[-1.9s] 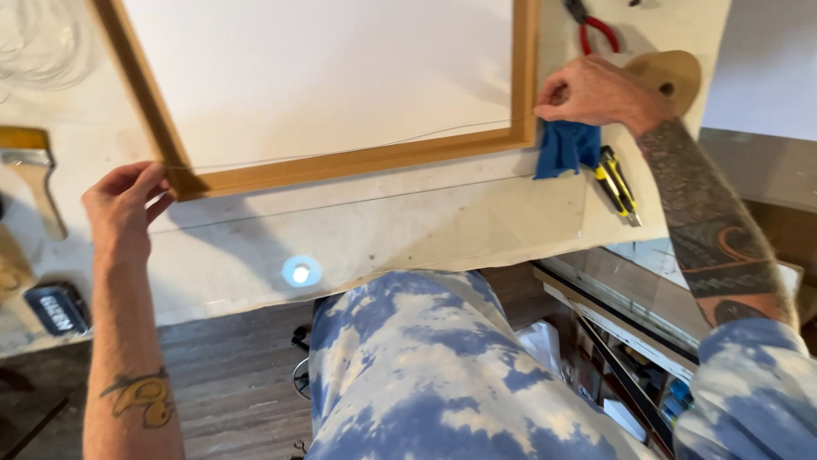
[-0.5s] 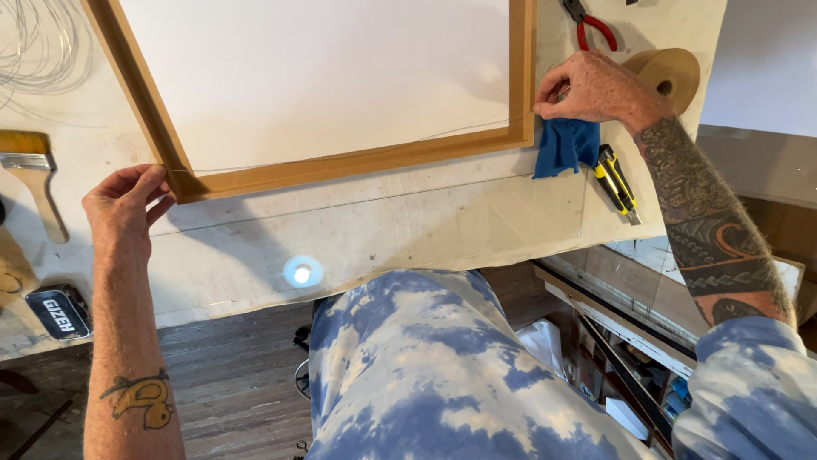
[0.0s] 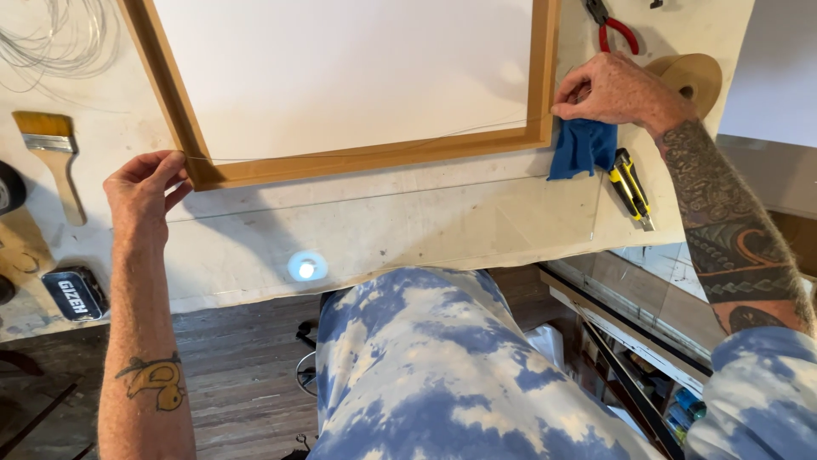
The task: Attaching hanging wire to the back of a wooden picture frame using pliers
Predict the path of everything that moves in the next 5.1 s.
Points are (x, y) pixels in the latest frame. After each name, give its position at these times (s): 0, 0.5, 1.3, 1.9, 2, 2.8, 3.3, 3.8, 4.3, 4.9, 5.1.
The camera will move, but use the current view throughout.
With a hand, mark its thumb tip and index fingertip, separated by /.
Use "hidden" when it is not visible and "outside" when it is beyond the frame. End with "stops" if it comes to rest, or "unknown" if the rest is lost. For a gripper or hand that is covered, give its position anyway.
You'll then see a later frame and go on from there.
single strand of thin metal wire: (377, 146) (369, 149) (371, 140) outside outside outside outside outside (579, 260) outside (812, 206)
small red-handled pliers: (609, 24) (609, 24) (609, 24) (609, 24) (609, 24) (609, 24) (616, 26) (616, 155) (439, 269) (399, 283) (434, 323)
left hand: (182, 154)/(177, 159) (184, 156)/(178, 162) (187, 148)/(183, 153) (201, 87)/outside unknown
right hand: (554, 112)/(562, 109) (555, 114)/(563, 112) (565, 102)/(575, 103) outside outside (482, 95)/(515, 36) (610, 42)/(629, 30) (576, 176)/(539, 149) (411, 296)/(376, 249) (380, 340)/(389, 290) (485, 412)/(385, 291)

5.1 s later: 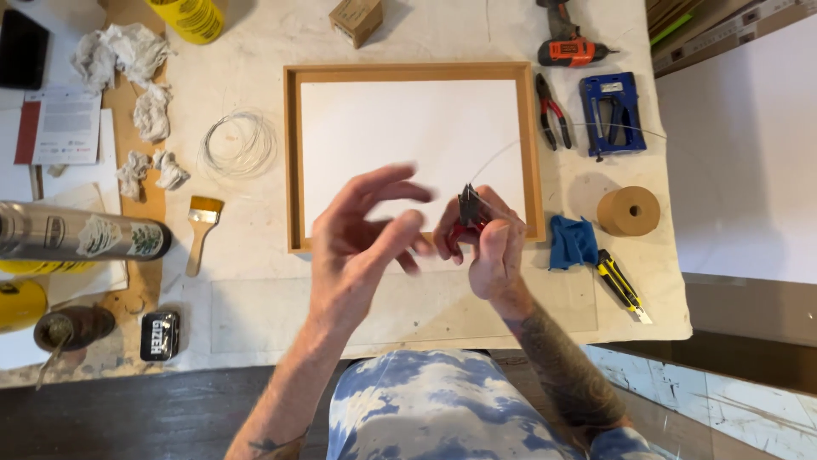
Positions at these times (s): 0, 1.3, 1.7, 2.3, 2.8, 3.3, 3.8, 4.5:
single strand of thin metal wire: (574, 124) (505, 313) (491, 311) (497, 312) (515, 322) (527, 274) (573, 346) (560, 313)
small red-handled pliers: (468, 220) (407, 230) (401, 225) (400, 228) (407, 230) (409, 222) (410, 216) (410, 223)
left hand: (422, 224)/(415, 172) (426, 248)/(422, 247) (421, 243)/(401, 237) (422, 250)/(422, 242) (428, 253)/(423, 265) (430, 240)/(420, 261) (434, 234)/(419, 259) (430, 247)/(426, 256)
right hand: (493, 225)/(443, 219) (442, 207)/(430, 202) (444, 207)/(427, 201) (446, 224)/(431, 215) (454, 215)/(444, 204) (451, 194)/(443, 185) (442, 203)/(443, 176) (458, 197)/(442, 191)

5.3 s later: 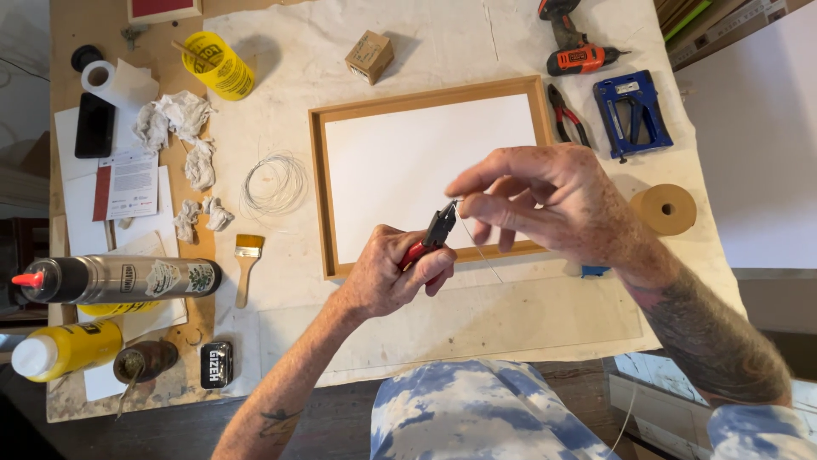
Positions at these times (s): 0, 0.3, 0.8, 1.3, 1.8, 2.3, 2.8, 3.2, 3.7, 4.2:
single strand of thin metal wire: (633, 390) (598, 345) (475, 217) (724, 371) (682, 366) (647, 348) (650, 347) (654, 359) (535, 172) (430, 162)
small red-handled pliers: (430, 238) (420, 227) (422, 262) (440, 264) (427, 248) (430, 249) (431, 248) (435, 241) (397, 215) (408, 221)
left hand: (450, 253)/(441, 277) (435, 241)/(426, 281) (444, 271)/(441, 292) (468, 285)/(458, 313) (452, 262)/(444, 286) (453, 260)/(447, 280) (452, 263)/(449, 275) (455, 250)/(450, 259) (414, 224)/(413, 237) (427, 228)/(427, 238)
right hand: (471, 207)/(452, 199) (470, 262)/(490, 209) (519, 188)/(501, 189) (436, 133)/(438, 150) (465, 219)/(469, 192) (468, 223)/(463, 195) (474, 232)/(467, 204) (484, 226)/(482, 221) (561, 205)/(549, 163) (448, 211)/(439, 176)

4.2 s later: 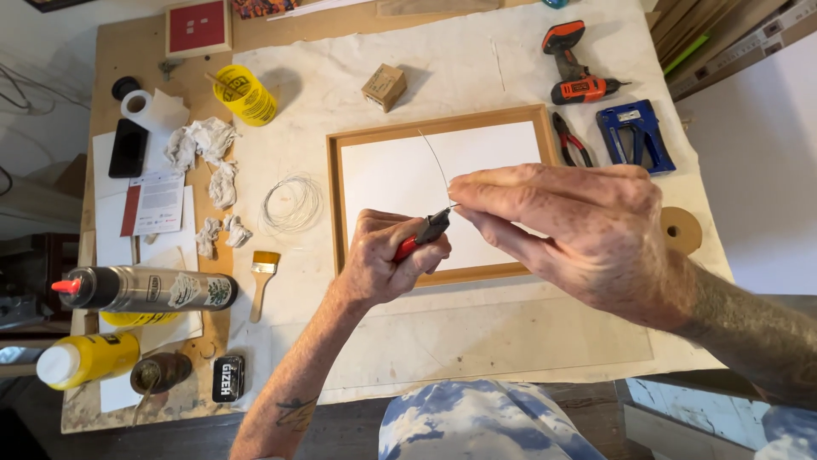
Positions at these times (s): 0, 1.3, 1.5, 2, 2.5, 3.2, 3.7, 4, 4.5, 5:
single strand of thin metal wire: (444, 179) (481, 257) (670, 343) (682, 340) (669, 342) (677, 360) (477, 259) (474, 207) (668, 334) (630, 327)
small red-handled pliers: (423, 234) (433, 239) (431, 235) (438, 233) (439, 237) (438, 235) (438, 236) (441, 232) stops
left hand: (440, 240)/(440, 250) (448, 250)/(426, 252) (445, 238)/(437, 259) (451, 239)/(440, 267) (455, 245)/(428, 263) (455, 242)/(428, 259) (451, 243)/(441, 273) stops
right hand: (460, 221)/(453, 189) (490, 242)/(477, 251) (485, 246)/(475, 237) (482, 232)/(473, 198) (486, 214)/(481, 216) (492, 222)/(486, 202) (487, 255)/(477, 225) (475, 216)/(476, 197) (485, 209)/(487, 193) (481, 206)/(483, 187)

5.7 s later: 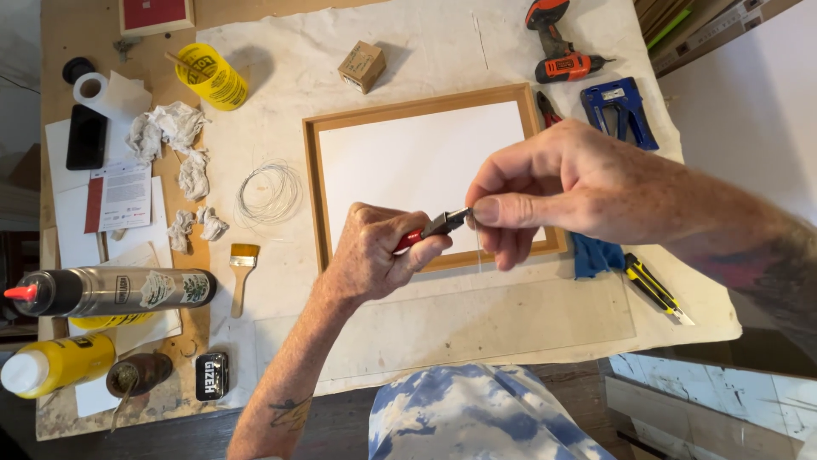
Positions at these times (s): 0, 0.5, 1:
single strand of thin metal wire: (477, 243) (671, 338) (650, 298)
left hand: (443, 238)/(404, 254) (438, 234)/(426, 266) (444, 236)/(430, 265)
right hand: (481, 217)/(471, 234) (459, 229)/(464, 188) (472, 196)/(473, 214)

